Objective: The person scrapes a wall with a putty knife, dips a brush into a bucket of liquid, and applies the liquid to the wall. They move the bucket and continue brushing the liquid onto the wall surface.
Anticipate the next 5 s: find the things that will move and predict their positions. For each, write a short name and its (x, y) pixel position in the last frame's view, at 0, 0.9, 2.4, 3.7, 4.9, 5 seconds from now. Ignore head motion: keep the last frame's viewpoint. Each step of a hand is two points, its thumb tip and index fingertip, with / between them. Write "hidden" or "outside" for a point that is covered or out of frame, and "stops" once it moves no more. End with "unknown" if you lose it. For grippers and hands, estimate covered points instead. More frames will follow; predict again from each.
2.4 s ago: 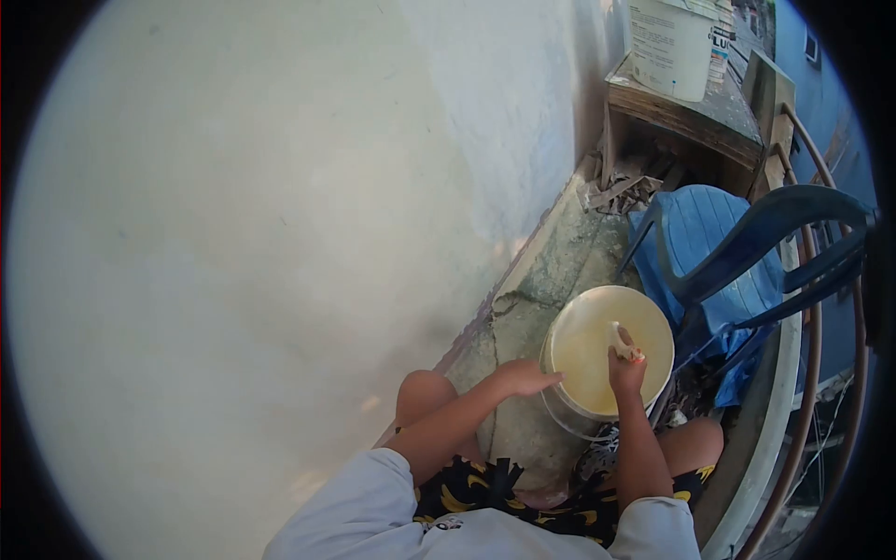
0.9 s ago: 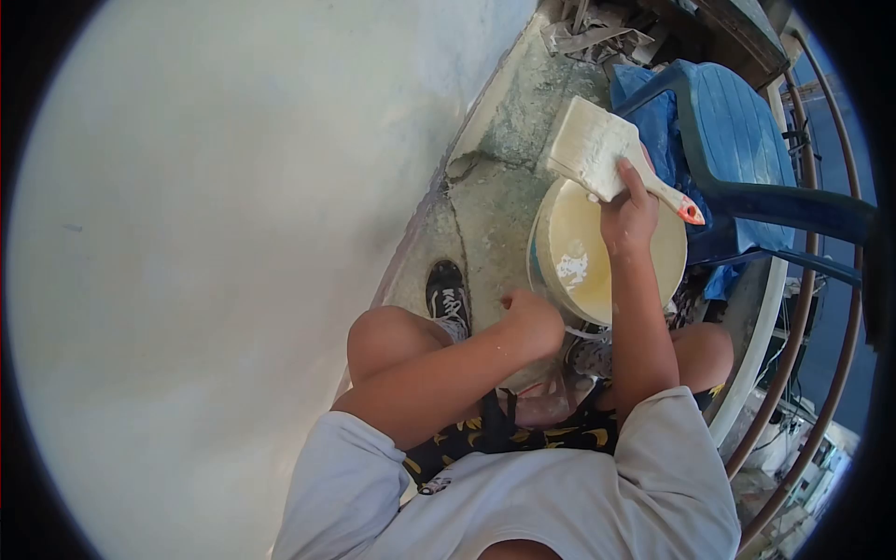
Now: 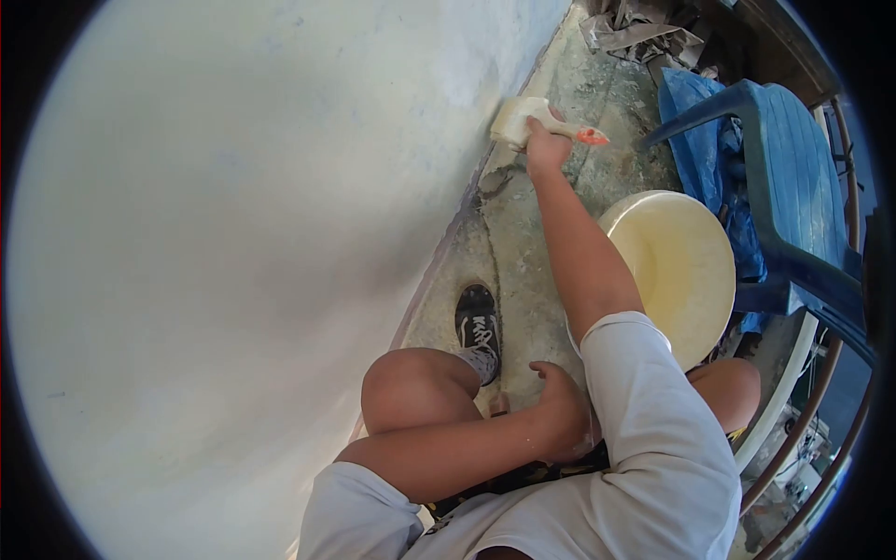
wide paintbrush with orange-tipped handle: (535, 122) (545, 112) (550, 56) outside (524, 4) outside
left hand: (558, 442)/(579, 408) (583, 439)/(595, 402) (567, 426)/(574, 393) (552, 404)/(557, 376) (554, 393)/(557, 371) unknown
right hand: (529, 112)/(547, 99) (543, 107)/(564, 98) (548, 51)/(573, 35) outside outside outside

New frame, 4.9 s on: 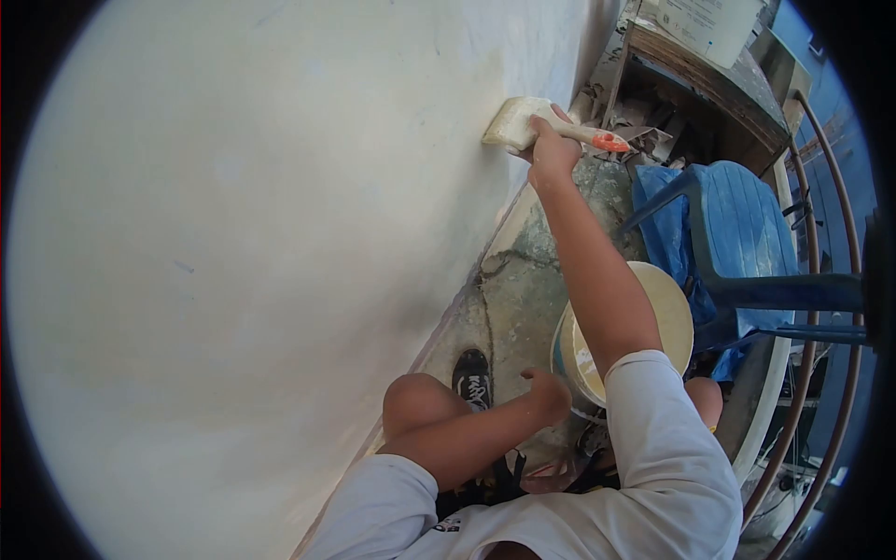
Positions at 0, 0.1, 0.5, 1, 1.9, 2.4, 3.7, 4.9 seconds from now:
wide paintbrush with orange-tipped handle: (535, 127) (527, 85) (522, 107) (541, 160) (558, 21) outside outside (704, 307)
right hand: (533, 115)/(549, 103) (519, 74)/(539, 59) (519, 95)/(538, 78) (540, 156)/(555, 145) (566, 24)/(582, 11) outside outside (708, 312)/(722, 280)

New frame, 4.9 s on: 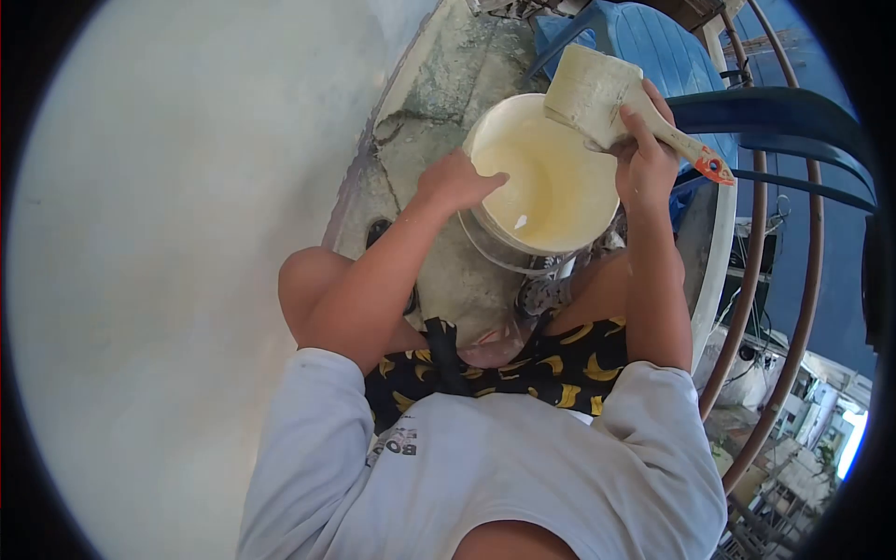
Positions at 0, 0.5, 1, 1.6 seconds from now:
wide paintbrush with orange-tipped handle: (616, 106) (584, 187) (530, 205) (506, 226)
open white bucket of pale yellow liquid: (539, 179) (548, 203) (531, 239) (517, 237)
left hand: (493, 187)/(462, 166) (464, 197)/(444, 171) (463, 226)/(450, 180) (460, 240)/(449, 195)
right hand: (621, 109)/(634, 78) (579, 191)/(579, 166) (528, 213)/(519, 192) (505, 232)/(499, 218)

